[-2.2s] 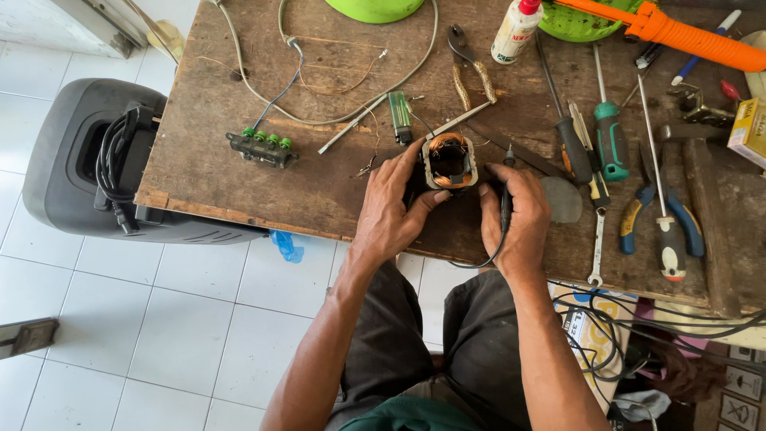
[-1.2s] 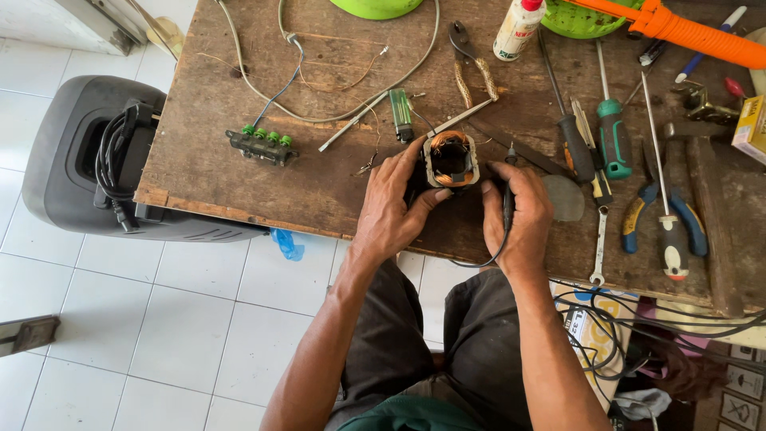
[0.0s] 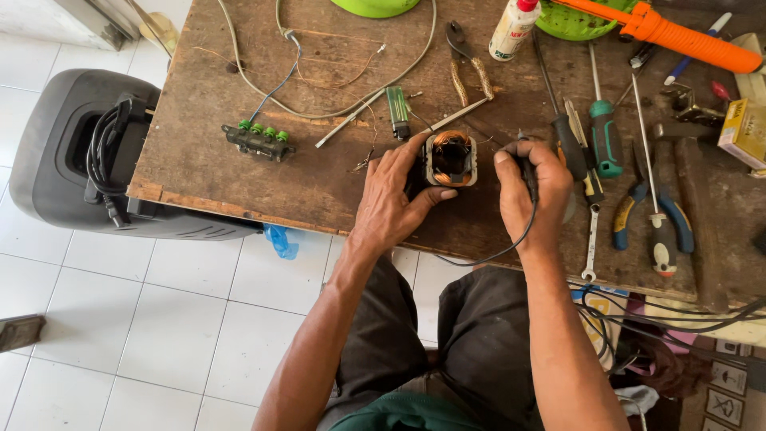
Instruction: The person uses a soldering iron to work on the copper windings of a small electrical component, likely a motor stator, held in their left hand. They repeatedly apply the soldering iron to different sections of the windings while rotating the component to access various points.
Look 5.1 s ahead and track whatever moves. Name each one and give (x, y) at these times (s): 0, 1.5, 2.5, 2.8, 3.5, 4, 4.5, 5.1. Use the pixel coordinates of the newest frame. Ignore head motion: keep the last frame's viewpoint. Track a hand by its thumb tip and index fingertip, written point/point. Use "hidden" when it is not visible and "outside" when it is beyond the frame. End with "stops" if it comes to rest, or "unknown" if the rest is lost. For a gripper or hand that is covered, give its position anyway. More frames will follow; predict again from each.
motor stator with copper windings: (451, 159) (450, 160) (455, 168) (455, 169) (455, 172) (458, 171) (455, 177) (464, 174)
black corded soldering iron: (527, 171) (502, 143) (486, 190) (486, 188) (477, 187) (518, 188) (497, 170) (516, 181)
left hand: (452, 195)/(427, 134) (452, 198)/(428, 136) (454, 207)/(438, 141) (455, 208)/(438, 143) (447, 208)/(441, 148) (460, 207)/(442, 142) (456, 215)/(443, 145) (457, 212)/(429, 135)
right hand: (506, 154)/(507, 153) (474, 138)/(474, 132) (452, 169)/(463, 166) (457, 169)/(459, 162) (453, 175)/(452, 173) (487, 169)/(500, 152) (461, 162)/(471, 144) (498, 162)/(498, 152)

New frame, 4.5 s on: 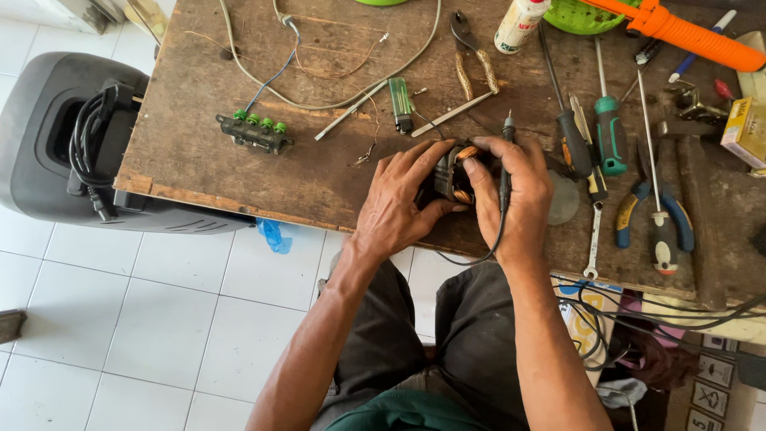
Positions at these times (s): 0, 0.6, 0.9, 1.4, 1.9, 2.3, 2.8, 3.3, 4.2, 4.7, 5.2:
motor stator with copper windings: (462, 172) (470, 169) (478, 166) (469, 165) (467, 176) (468, 178) (466, 177) (465, 167) (463, 167) (457, 162) (458, 161)
black corded soldering iron: (506, 165) (522, 177) (519, 180) (535, 174) (526, 180) (527, 180) (528, 190) (509, 176) (509, 180) (502, 176) (503, 176)
left hand: (461, 211)/(450, 139) (462, 208)/(435, 128) (456, 206)/(435, 129) (448, 187)/(420, 128) (442, 174)/(442, 151) (435, 169)/(432, 161) (447, 179)/(443, 160) (435, 177)/(436, 156) (439, 179)/(436, 152) (433, 161)/(433, 142) (430, 158)/(432, 140)
right hand: (469, 157)/(480, 138) (505, 157)/(504, 147) (457, 175)/(499, 144) (493, 171)/(516, 148) (497, 180)/(509, 155) (494, 183)/(508, 160) (502, 177)/(511, 154) (474, 182)/(497, 151) (477, 179)/(498, 150) (465, 164)/(485, 144) (464, 169)/(489, 145)

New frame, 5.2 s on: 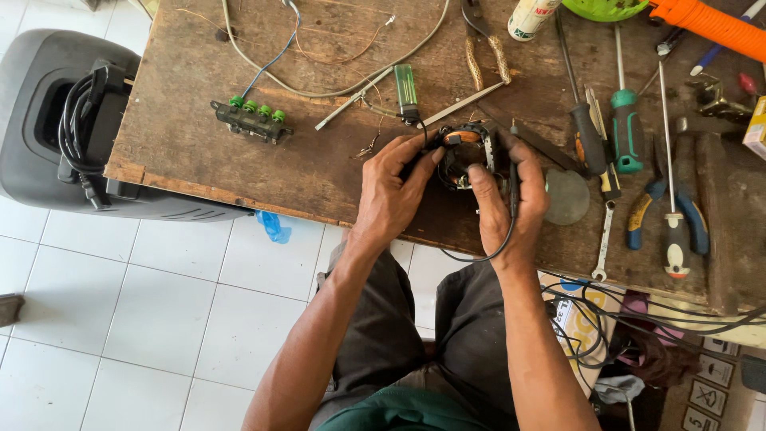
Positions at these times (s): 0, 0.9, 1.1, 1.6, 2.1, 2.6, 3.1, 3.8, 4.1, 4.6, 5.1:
left hand: (437, 153)/(440, 134) (431, 153)/(439, 139) (433, 156)/(441, 143) (438, 157)/(437, 145) (436, 153)/(441, 136) (433, 154)/(442, 138) (446, 162)/(444, 150) stops
right hand: (473, 165)/(500, 140) (490, 168)/(504, 146) (507, 166)/(509, 151) (496, 170)/(503, 157) (479, 177)/(494, 155) (480, 179)/(495, 156) (482, 178)/(494, 152) (482, 179)/(496, 153) (486, 175)/(497, 150) (470, 179)/(495, 148) (466, 181)/(505, 148)

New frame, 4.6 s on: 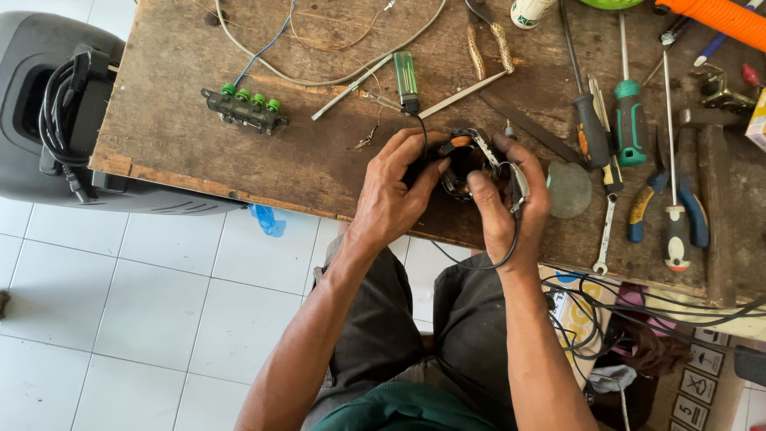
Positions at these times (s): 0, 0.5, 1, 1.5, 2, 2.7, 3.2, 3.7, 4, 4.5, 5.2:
motor stator with copper windings: (469, 164) (473, 160) (487, 155) (487, 157) (486, 158) (486, 158) (489, 158) (492, 161) (491, 155) (487, 152) (491, 157)
black corded soldering iron: (515, 177) (517, 177) (532, 183) (534, 182) (532, 180) (534, 181) (536, 180) (539, 179) (539, 178) (535, 177) (542, 175)
left hand: (448, 159)/(449, 137) (448, 159)/(450, 136) (455, 171)/(455, 140) (457, 171)/(455, 141) (451, 170)/(456, 143) (455, 173)/(456, 141) (460, 176)/(458, 146) (465, 183)/(465, 147) (462, 180)/(466, 144) (450, 175)/(463, 146) (454, 185)/(468, 162)
right hand: (474, 172)/(499, 140) (469, 174)/(509, 140) (518, 159)/(522, 149) (520, 160)/(524, 152) (495, 171)/(518, 157) (497, 170)/(518, 156) (505, 166)/(522, 155) (517, 168)/(534, 161) (499, 172)/(530, 143) stops

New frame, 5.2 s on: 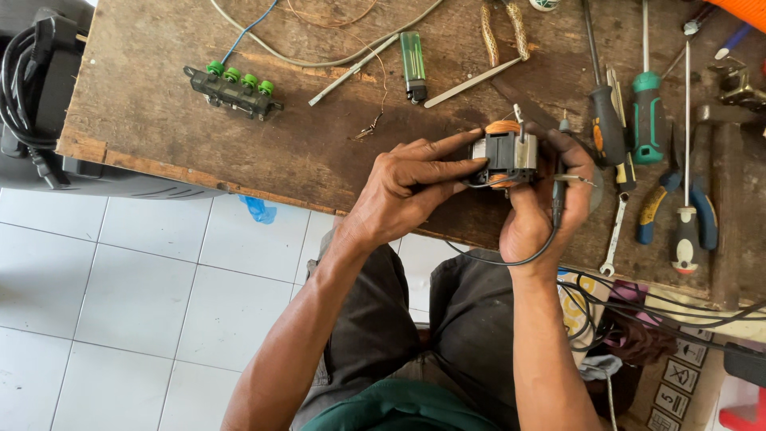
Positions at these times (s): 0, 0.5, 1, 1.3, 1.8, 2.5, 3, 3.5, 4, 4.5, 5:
motor stator with copper windings: (506, 154) (505, 156) (499, 145) (501, 140) (499, 134) (497, 128) (487, 125) (480, 146) (472, 160) (476, 163) (471, 155)
black corded soldering iron: (560, 175) (560, 172) (554, 178) (552, 180) (543, 174) (532, 187) (538, 195) (517, 179) (516, 179) (513, 177) (510, 174)
left hand: (466, 184)/(483, 160) (464, 185)/(480, 166) (457, 171)/(468, 131) (456, 161)/(463, 128) (476, 153)/(465, 110) (494, 177)/(455, 94) (507, 156)/(453, 79) (483, 175)/(466, 100) (450, 190)/(458, 107) (477, 109)/(466, 98) (430, 161)/(438, 123)
right hand: (509, 172)/(549, 143) (510, 176)/(549, 140) (503, 172)/(548, 136) (499, 173)/(546, 134) (502, 172)/(543, 140) (499, 177)/(520, 151) (512, 177)/(525, 152) (465, 184)/(525, 123) (457, 195)/(517, 133) (461, 190)/(517, 130) (453, 195)/(515, 133)

